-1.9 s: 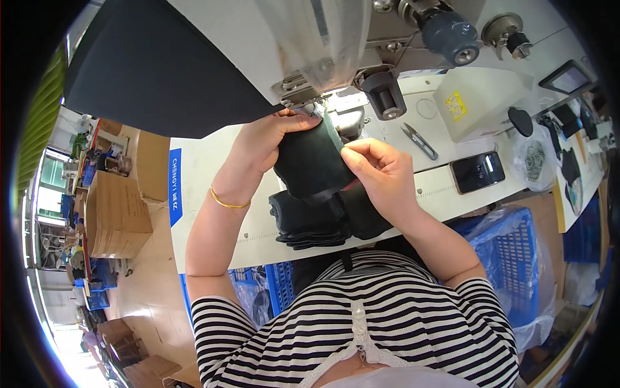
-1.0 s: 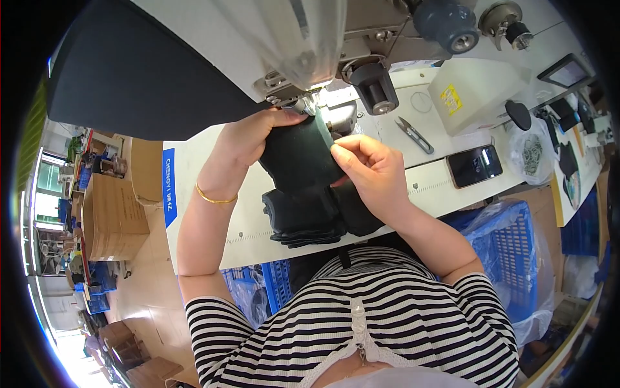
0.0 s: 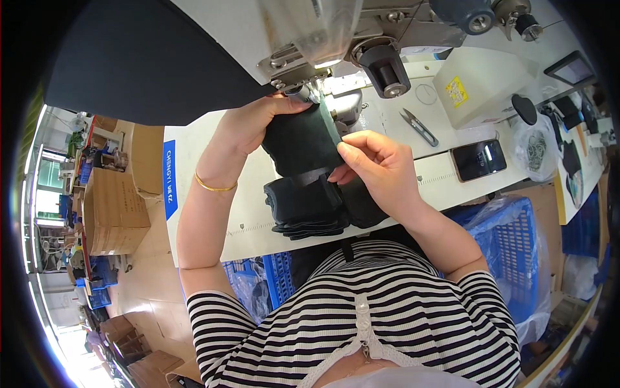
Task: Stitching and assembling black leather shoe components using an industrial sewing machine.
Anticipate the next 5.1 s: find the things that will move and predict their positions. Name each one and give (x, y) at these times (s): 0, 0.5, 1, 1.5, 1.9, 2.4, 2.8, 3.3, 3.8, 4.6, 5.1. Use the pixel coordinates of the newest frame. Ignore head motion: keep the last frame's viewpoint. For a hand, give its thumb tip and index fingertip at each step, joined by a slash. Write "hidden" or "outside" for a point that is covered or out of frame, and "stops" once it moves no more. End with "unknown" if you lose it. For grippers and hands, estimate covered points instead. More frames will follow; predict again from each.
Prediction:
black leather shoe piece with fabric lining: (301, 142) (298, 131) (315, 118) (315, 120) (315, 113) (309, 112) (310, 107) (302, 98) (297, 98) (257, 136) (238, 173)
left hand: (305, 102)/(311, 95) (292, 89)/(292, 68) (288, 106)/(278, 89) (318, 132)/(313, 118) (315, 143)/(328, 131) (307, 139)/(318, 130) (302, 141)/(313, 116) (302, 118)/(306, 103) (304, 114)/(306, 102) (240, 151)/(243, 128) (317, 179)/(309, 164)
right hand: (343, 148)/(335, 151) (337, 129)/(330, 132) (330, 123)/(324, 129) (339, 132)/(332, 130) (340, 129)/(334, 135) (337, 131)/(333, 140) (332, 123)/(326, 134) (332, 134)/(324, 139) (333, 139)/(327, 146) (365, 171)/(381, 134) (372, 159)/(374, 134)

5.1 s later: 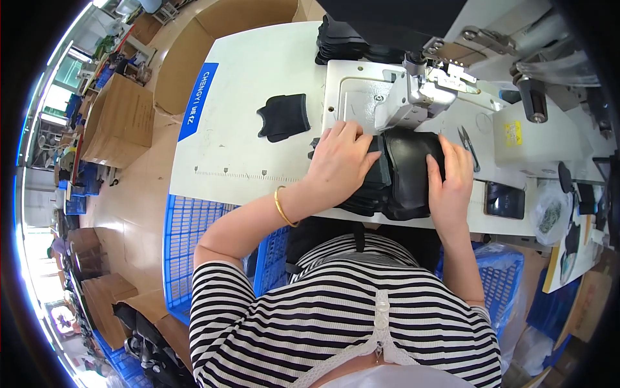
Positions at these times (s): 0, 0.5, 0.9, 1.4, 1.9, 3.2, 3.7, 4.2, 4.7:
black leather shoe piece with fabric lining: (366, 170) (367, 165) (376, 168) (416, 173) (421, 171) (414, 120) stops
left hand: (371, 155)/(369, 137) (373, 144)/(370, 129) (374, 140)/(375, 135) (399, 154)/(402, 148) (404, 145)/(402, 135) (403, 80)/(401, 77) (399, 81)/(399, 72) (398, 79)/(400, 69) (401, 84)/(399, 74)
right hand: (429, 159)/(442, 137) (434, 159)/(440, 148) (439, 156)/(443, 150) (419, 160)/(419, 151) (419, 159)/(418, 152) (427, 129)/(415, 126) (427, 127)/(413, 127) (425, 126)/(413, 125) (427, 139)/(412, 139)

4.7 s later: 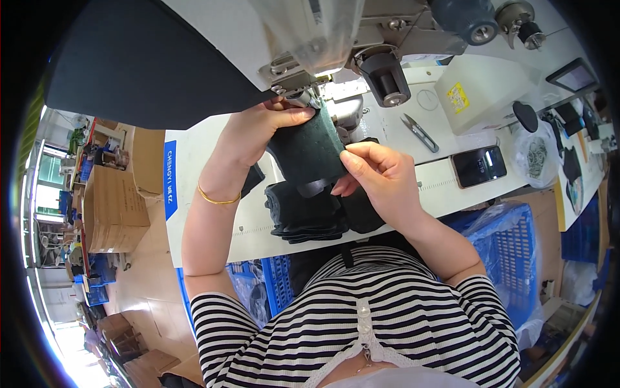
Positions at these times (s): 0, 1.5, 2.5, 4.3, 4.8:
black leather shoe piece with fabric lining: (307, 151) (312, 125) (311, 119) (306, 117) (307, 115)
left hand: (307, 112)/(306, 102) (293, 95)/(281, 86) (311, 151)/(323, 137) (310, 148)/(320, 134) (306, 139)/(318, 129)
right hand: (347, 155)/(337, 160) (336, 129)/(326, 132) (343, 134)/(330, 142) (336, 136)/(332, 149) (334, 130)/(327, 144)

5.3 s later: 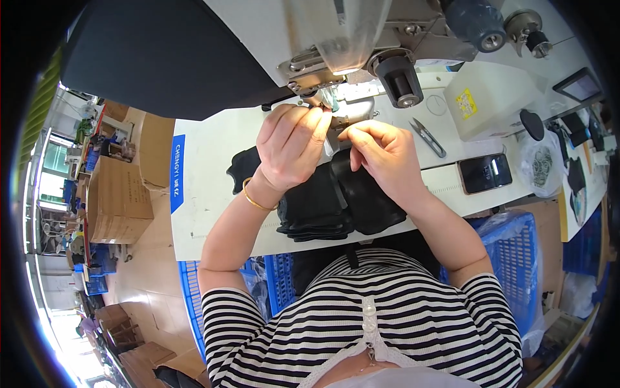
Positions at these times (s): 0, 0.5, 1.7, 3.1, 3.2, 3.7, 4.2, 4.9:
black leather shoe piece with fabric lining: (315, 104) (309, 103) (245, 169) (240, 173) stops
black leather shoe piece with fabric lining: (312, 198) (312, 198) (312, 198) (338, 188) (340, 188) (343, 187) (345, 186) (323, 176)
left hand: (318, 131)/(323, 112) (316, 116)/(319, 108) (258, 182)/(260, 160) (329, 171)/(324, 168) (332, 169)/(325, 166) (346, 162)/(344, 152) (348, 161)/(346, 151) (307, 137)/(304, 125)
right hand: (353, 135)/(342, 142) (347, 141)/(339, 150) (378, 166)/(392, 137) (364, 169)/(358, 159) (363, 172)/(359, 163) (366, 164)/(361, 157) (364, 163)/(362, 158) (359, 178)/(355, 169)

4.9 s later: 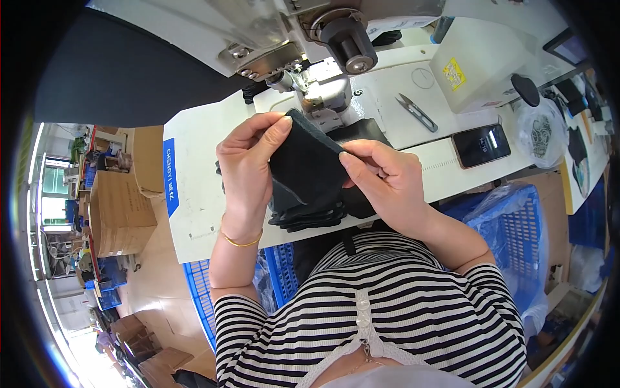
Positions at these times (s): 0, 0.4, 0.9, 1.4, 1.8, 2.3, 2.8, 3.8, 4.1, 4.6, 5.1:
black leather shoe piece with fabric lining: (307, 163) (309, 165) (310, 158) (304, 156) (304, 161) (305, 155) (300, 135) (296, 138) (294, 132) (286, 119) (299, 115)
left hand: (285, 125)/(281, 113) (289, 129)/(285, 117) (297, 119)/(297, 112) (290, 114)/(293, 110) (295, 117)/(297, 112) (299, 115)/(301, 107) (290, 93)/(291, 90) (293, 95)/(291, 84) (288, 90)/(288, 74) (269, 63)/(269, 52) (308, 129)/(296, 103)
right hand: (344, 162)/(340, 153) (340, 160)/(338, 153) (343, 152)/(338, 151) (350, 142)/(341, 146) (350, 148)/(342, 149) (336, 140)/(334, 145) (329, 117)/(327, 125) (338, 137)/(330, 143) (335, 135)/(326, 140) (324, 115)/(315, 119) (322, 114)/(315, 118)

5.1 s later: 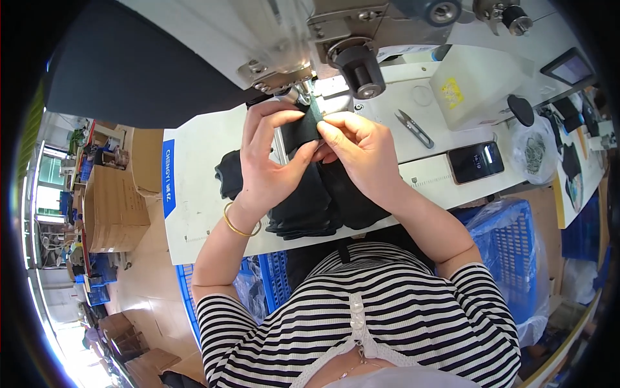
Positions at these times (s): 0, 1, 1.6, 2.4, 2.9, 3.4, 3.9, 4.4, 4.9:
black leather shoe piece with fabric lining: (301, 127) (301, 116) (302, 112) (292, 102) (292, 102) (294, 107) (293, 183) (307, 189) (234, 172)
left hand: (309, 142)/(299, 116) (307, 146)/(318, 137) (297, 138)/(308, 128) (293, 116)/(297, 104) (292, 115)/(296, 103) (292, 104)/(290, 93) (261, 162)/(284, 165) (290, 182)/(303, 175) (237, 190)/(238, 167)
right hand: (324, 128)/(316, 131) (329, 134)/(324, 143) (326, 129)/(320, 142) (319, 138)/(313, 149) (316, 146)/(314, 160) (320, 159)/(315, 167) (327, 171)/(322, 160) (339, 174)/(334, 164) (370, 160)/(364, 149)

